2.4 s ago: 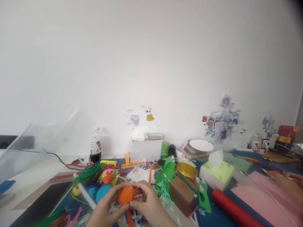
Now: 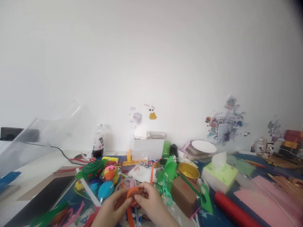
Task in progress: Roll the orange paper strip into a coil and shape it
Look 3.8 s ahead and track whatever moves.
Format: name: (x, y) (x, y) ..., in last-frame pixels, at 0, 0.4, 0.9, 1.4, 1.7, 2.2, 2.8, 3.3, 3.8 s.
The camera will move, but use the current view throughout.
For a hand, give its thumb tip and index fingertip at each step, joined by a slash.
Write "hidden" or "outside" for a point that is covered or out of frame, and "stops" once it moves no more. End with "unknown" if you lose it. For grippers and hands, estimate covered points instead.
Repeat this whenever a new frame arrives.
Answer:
left hand: (133, 197)/(136, 192) (133, 196)/(135, 197) (135, 198)/(135, 199) (133, 197)/(133, 188) (133, 202)/(135, 187) (132, 196)/(132, 184) (132, 198)/(134, 189) (130, 197)/(134, 195) (130, 200)/(134, 200)
right hand: (132, 196)/(133, 193) (134, 195)/(133, 194) (131, 199)/(131, 194) (134, 193)/(132, 192) (138, 188)/(133, 190) (138, 187)/(134, 187) (133, 199)/(131, 195) (133, 200)/(129, 194) (135, 201)/(133, 199)

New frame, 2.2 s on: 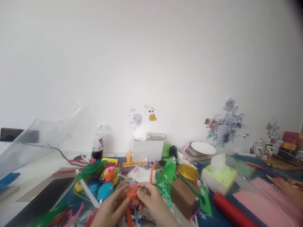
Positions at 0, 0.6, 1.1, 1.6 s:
left hand: (131, 198)/(132, 185) (131, 199)/(134, 190) (130, 199)/(134, 197) (129, 202)/(133, 201)
right hand: (137, 189)/(133, 189) (133, 201)/(130, 196) (133, 201)/(128, 196) (134, 202)/(132, 201)

